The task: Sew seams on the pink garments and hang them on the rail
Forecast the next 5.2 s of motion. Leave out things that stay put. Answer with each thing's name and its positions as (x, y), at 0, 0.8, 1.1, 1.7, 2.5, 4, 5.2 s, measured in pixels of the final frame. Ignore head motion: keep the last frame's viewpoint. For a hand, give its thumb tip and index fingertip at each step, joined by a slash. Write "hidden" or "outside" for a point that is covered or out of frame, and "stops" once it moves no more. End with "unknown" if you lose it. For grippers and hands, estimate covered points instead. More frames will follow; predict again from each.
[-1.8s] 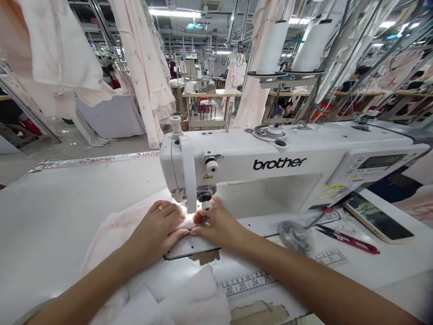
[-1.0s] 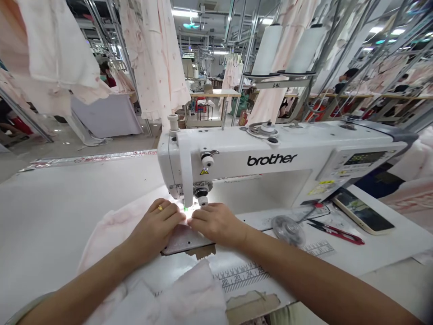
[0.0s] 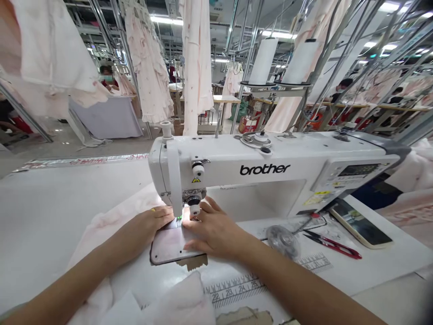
small pink ruffled garment piece: (112, 257) (113, 254) (117, 245) (118, 261) (108, 248) (114, 236) (115, 231)
left hand: (158, 222)/(177, 218) (145, 200)/(156, 191) (139, 268)/(154, 241) (160, 272)/(179, 254) (159, 250)/(179, 237) (166, 240)/(180, 236) (155, 226)/(178, 218)
right hand: (183, 250)/(185, 227) (184, 251)/(179, 246) (186, 239)/(177, 229) (183, 246)/(183, 221) (178, 256)/(177, 238) (185, 249)/(188, 238) (183, 246)/(183, 232)

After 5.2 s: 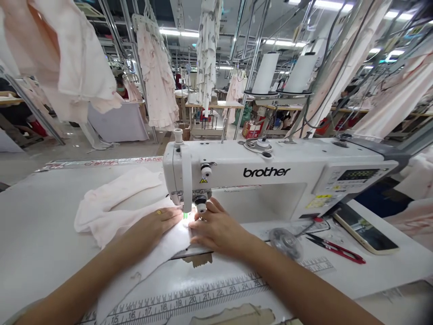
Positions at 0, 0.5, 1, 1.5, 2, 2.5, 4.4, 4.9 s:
small pink ruffled garment piece: (129, 226) (126, 225) (110, 249) (122, 280) (137, 268) (135, 271) (143, 293) outside
right hand: (190, 243)/(190, 230) (191, 238)/(193, 232) (186, 249)/(183, 236) (177, 290)/(168, 262) (185, 248)/(185, 229) (184, 249)/(187, 234) (189, 250)/(181, 242) outside/(139, 319)

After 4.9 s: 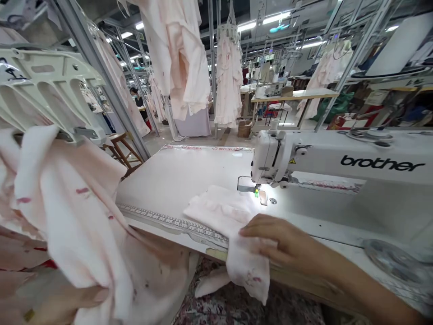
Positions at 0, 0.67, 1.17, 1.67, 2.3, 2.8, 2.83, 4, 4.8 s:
small pink ruffled garment piece: (230, 227) (255, 272) (255, 272) (255, 272) hidden hidden hidden hidden hidden
large pink printed garment panel: hidden (174, 210) (187, 212) (199, 220) (216, 209) (220, 204) (220, 204) (214, 200) (215, 201)
right hand: (254, 249)/(239, 233) (239, 213)/(231, 212) (199, 282)/(194, 253) (255, 214)/(257, 197) (261, 215)/(257, 212) (262, 216)/(261, 215) (262, 217)/(262, 217) (262, 216)/(267, 220) (263, 209)/(263, 207)

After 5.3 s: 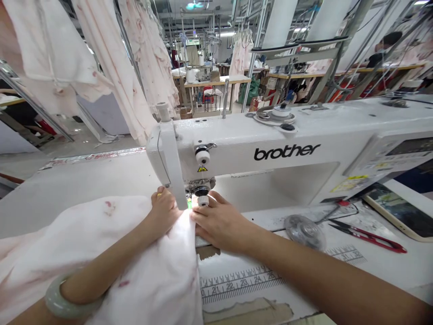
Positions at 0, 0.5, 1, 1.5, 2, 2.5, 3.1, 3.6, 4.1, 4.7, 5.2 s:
small pink ruffled garment piece: hidden hidden (175, 296) (193, 312) (189, 288) (189, 289) (188, 280) (189, 283) (190, 281) (190, 277) (191, 275)
large pink printed garment panel: (115, 257) (117, 259) (100, 257) (107, 256) (97, 254) (96, 254) (99, 245) (100, 244) (104, 243) (104, 242) (107, 240)
left hand: (178, 208)/(171, 214) (169, 207)/(171, 212) (153, 244)/(156, 248) (176, 259)/(194, 244) (176, 228)/(189, 219) (166, 246)/(178, 236) (172, 229)/(177, 221) (177, 221)/(168, 235) (181, 227)/(173, 242) (181, 231)/(191, 233) (184, 215)/(183, 225)
right hand: (191, 229)/(194, 220) (196, 249)/(202, 232) (192, 310)/(196, 300) (196, 282)/(203, 285) (197, 247)/(200, 249) (195, 268)/(198, 267) (191, 240)/(186, 231) (196, 222)/(197, 221) (198, 236)/(199, 235) (196, 245)/(207, 242) (196, 233)/(201, 231)

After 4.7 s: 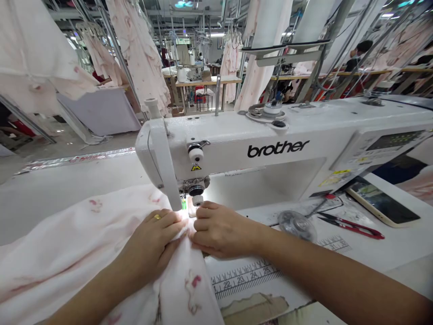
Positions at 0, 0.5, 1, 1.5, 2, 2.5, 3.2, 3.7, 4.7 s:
small pink ruffled garment piece: (186, 280) (187, 278) (190, 278) (189, 282) (185, 278) (184, 283) (185, 270) (188, 302) outside
large pink printed garment panel: (91, 251) (95, 249) (101, 248) (97, 250) (98, 248) (88, 252) (84, 248) (64, 272) (25, 279)
left hand: (176, 233)/(186, 235) (178, 216)/(178, 227) (184, 206)/(176, 222) (177, 225)/(182, 226) (181, 228)/(191, 229) (180, 238)/(194, 228) (175, 222)/(188, 215) (169, 244)/(183, 220) (62, 310)/(97, 266)
right hand: (192, 246)/(203, 243) (191, 235)/(197, 232) (198, 236)/(184, 230) (200, 242)/(210, 244) (199, 246)/(206, 245) (194, 235)/(193, 231) (193, 226)/(188, 213) (199, 247)/(195, 230) outside

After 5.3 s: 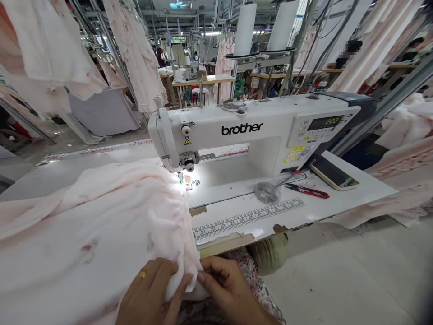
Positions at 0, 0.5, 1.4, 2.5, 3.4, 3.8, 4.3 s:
small pink ruffled garment piece: (195, 284) (197, 287) hidden hidden (196, 234) (195, 235) (188, 231)
large pink printed garment panel: (98, 239) (104, 239) (107, 231) (127, 197) (123, 203) (121, 202) (124, 203)
left hand: (181, 278)/(179, 274) (174, 284)/(191, 267) (182, 277)/(190, 268) (175, 201)/(187, 191) (163, 193)/(164, 188) (166, 197)/(182, 190) (168, 181)/(170, 189)
right hand: (197, 273)/(190, 279) (195, 278)/(190, 284) (196, 263)/(195, 260) (195, 233)/(201, 233) (190, 215)/(197, 217) (191, 213)/(198, 217) (188, 200)/(192, 205)

